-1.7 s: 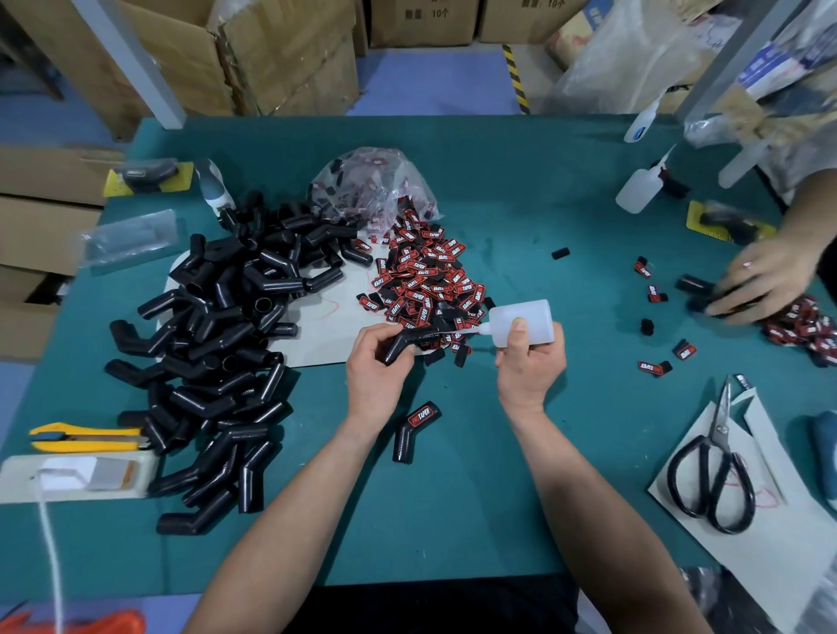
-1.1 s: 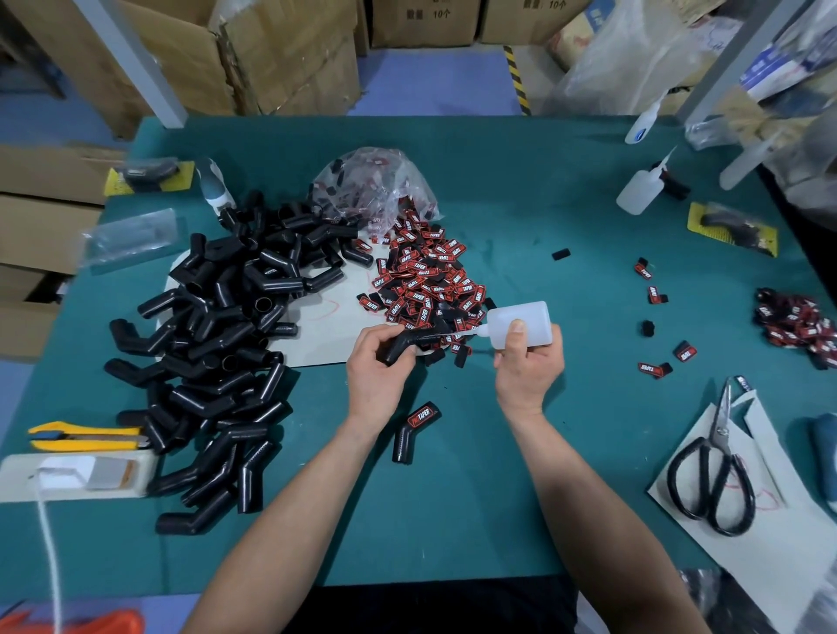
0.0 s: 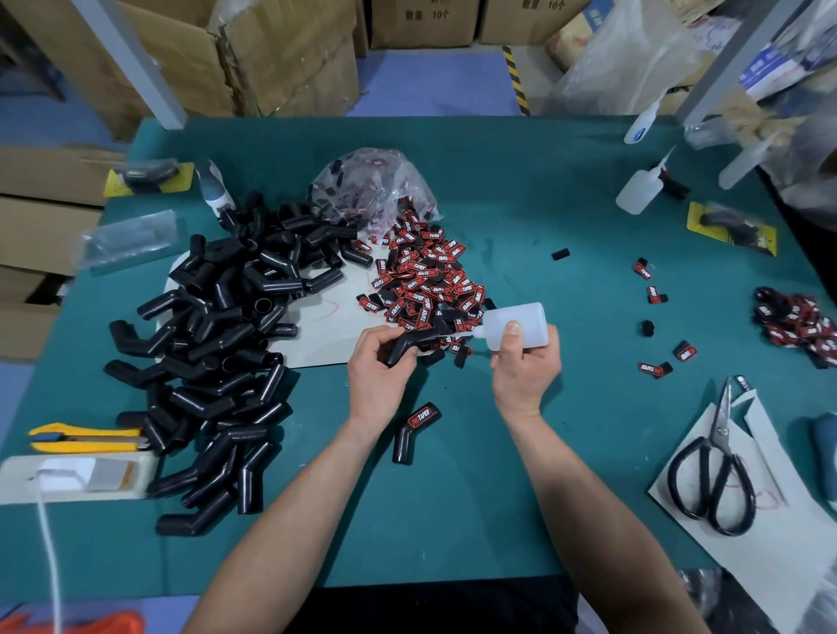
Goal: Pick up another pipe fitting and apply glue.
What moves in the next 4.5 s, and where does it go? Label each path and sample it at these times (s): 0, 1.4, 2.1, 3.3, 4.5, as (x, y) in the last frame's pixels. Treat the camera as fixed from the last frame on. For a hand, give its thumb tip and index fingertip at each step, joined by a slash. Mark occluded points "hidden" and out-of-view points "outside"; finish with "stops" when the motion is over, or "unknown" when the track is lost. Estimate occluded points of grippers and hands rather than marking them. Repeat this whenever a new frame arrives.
right hand: (512, 320)/(520, 339) (522, 317)/(526, 332) (523, 317)/(527, 333) (519, 320)/(527, 338) (504, 320)/(510, 324)

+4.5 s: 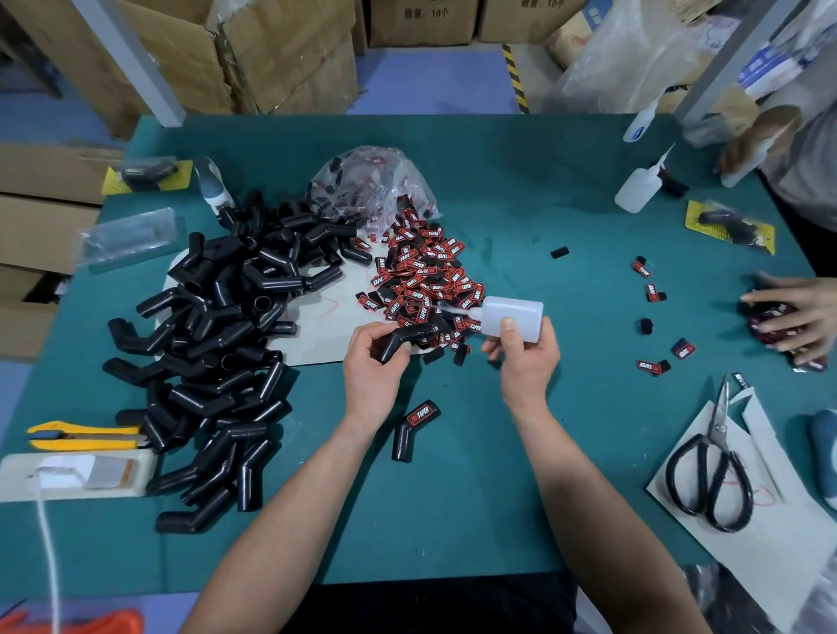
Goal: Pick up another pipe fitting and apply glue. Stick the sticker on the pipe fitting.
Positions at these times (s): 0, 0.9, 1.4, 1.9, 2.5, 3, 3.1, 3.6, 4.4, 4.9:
black angled pipe fitting: (402, 335) (391, 331) (399, 334) (399, 333) (395, 330) (400, 330) (401, 331) (407, 336) (410, 345) (414, 349)
red and black logo sticker: hidden hidden hidden hidden (442, 332) (422, 344) (423, 345) (430, 347) (439, 337) (433, 342)
left hand: (407, 346)/(398, 329) (398, 339)/(384, 326) (406, 345)/(396, 329) (404, 341)/(394, 326) (401, 336)/(393, 323) (415, 347)/(397, 319) (417, 348)/(399, 321) (420, 355)/(405, 324) (420, 351)/(417, 330) (423, 354)/(416, 330)
right hand: (504, 317)/(509, 322) (489, 322)/(518, 303) (434, 363)/(440, 352) (425, 373)/(443, 356) (441, 344)/(440, 327) (425, 358)/(431, 353) (424, 359)/(429, 354) (429, 359)/(427, 349) (454, 340)/(455, 332) (446, 343)/(443, 342)

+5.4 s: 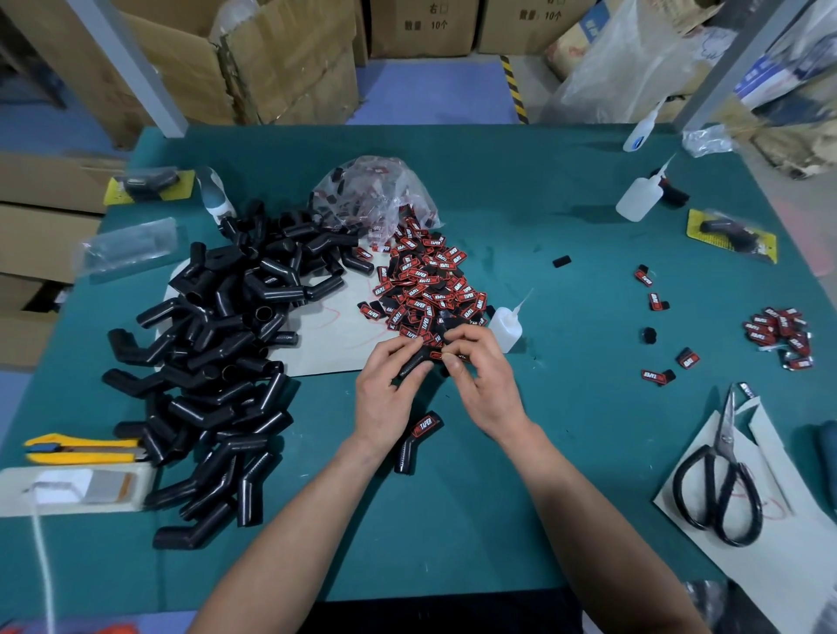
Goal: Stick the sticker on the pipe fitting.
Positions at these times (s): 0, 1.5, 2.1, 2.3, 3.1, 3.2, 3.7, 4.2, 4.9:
red and black logo sticker: (435, 354) (453, 347) (452, 348) (452, 350) (435, 356) (434, 357) (433, 357) (434, 356) (428, 348)
left hand: (426, 363)/(419, 339) (415, 354)/(404, 332) (416, 356)/(402, 338) (422, 358)/(412, 338) stops
right hand: (448, 354)/(446, 352) (467, 345)/(461, 346) (468, 345)/(460, 346) (467, 344)/(460, 346) (448, 356)/(447, 355) (448, 356)/(446, 354) (446, 355)/(446, 355) (446, 357)/(446, 355) (458, 344)/(449, 334)

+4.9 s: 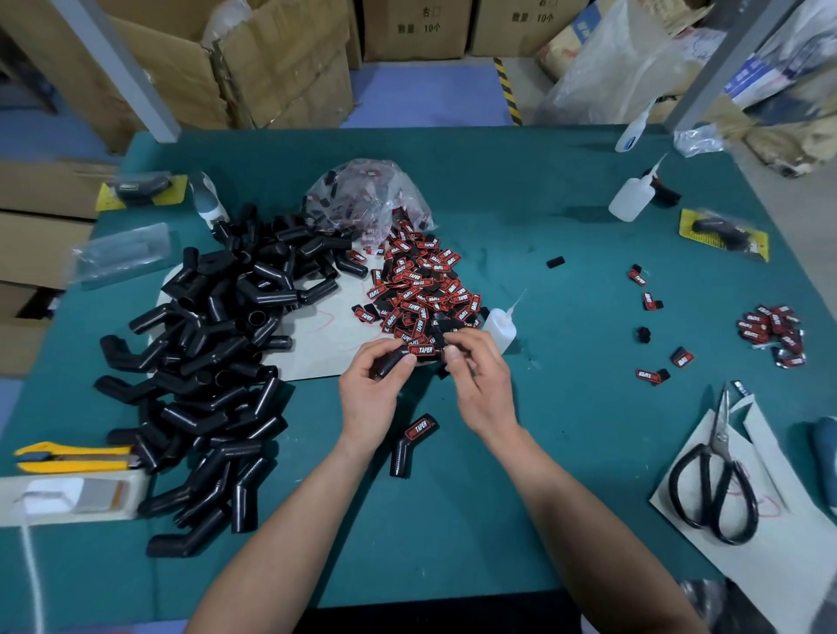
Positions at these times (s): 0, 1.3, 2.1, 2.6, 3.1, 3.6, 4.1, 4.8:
black angled pipe fitting: (404, 353) (408, 354) (413, 355) (419, 359) (421, 359) (413, 355) stops
red and black logo sticker: (422, 350) (426, 354) (431, 358) (439, 360) (441, 360) (433, 357) stops
left hand: (410, 357)/(404, 342) (419, 360)/(409, 336) (419, 365)/(413, 340) (418, 366)/(421, 337) (422, 366)/(422, 340) (413, 363)/(414, 337) (415, 365)/(407, 344) (415, 365)/(409, 343)
right hand: (452, 346)/(443, 336) (429, 365)/(434, 358) (430, 361)/(426, 364) (427, 362)/(425, 350) (428, 362)/(425, 350) (434, 356)/(425, 357) (434, 362)/(424, 365) (436, 356)/(428, 357)

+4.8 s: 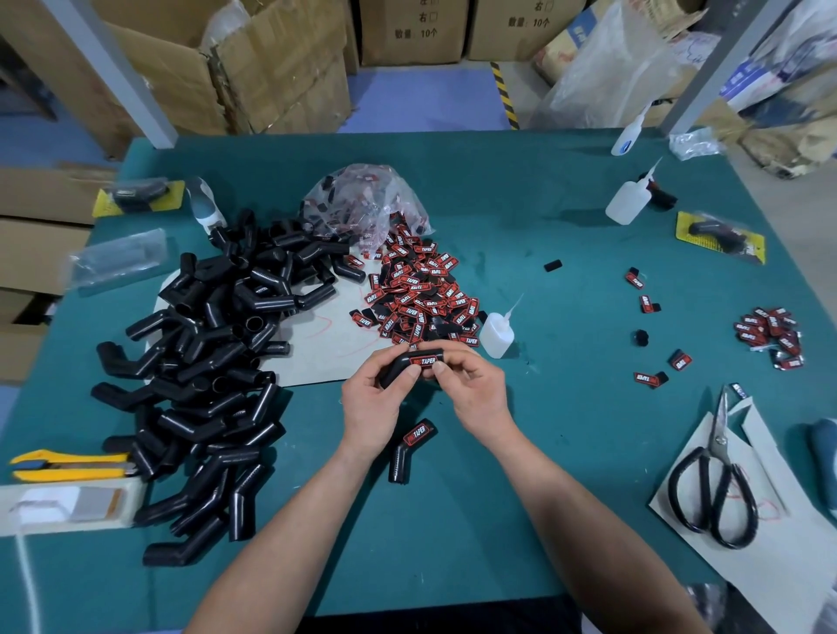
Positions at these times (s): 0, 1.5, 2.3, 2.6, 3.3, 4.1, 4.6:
right hand: (434, 361)/(426, 362) (427, 368)/(420, 365) (423, 371)/(417, 368) (424, 368)/(420, 366) (423, 371)/(425, 380) (431, 366)/(423, 362) (431, 366)/(425, 364)

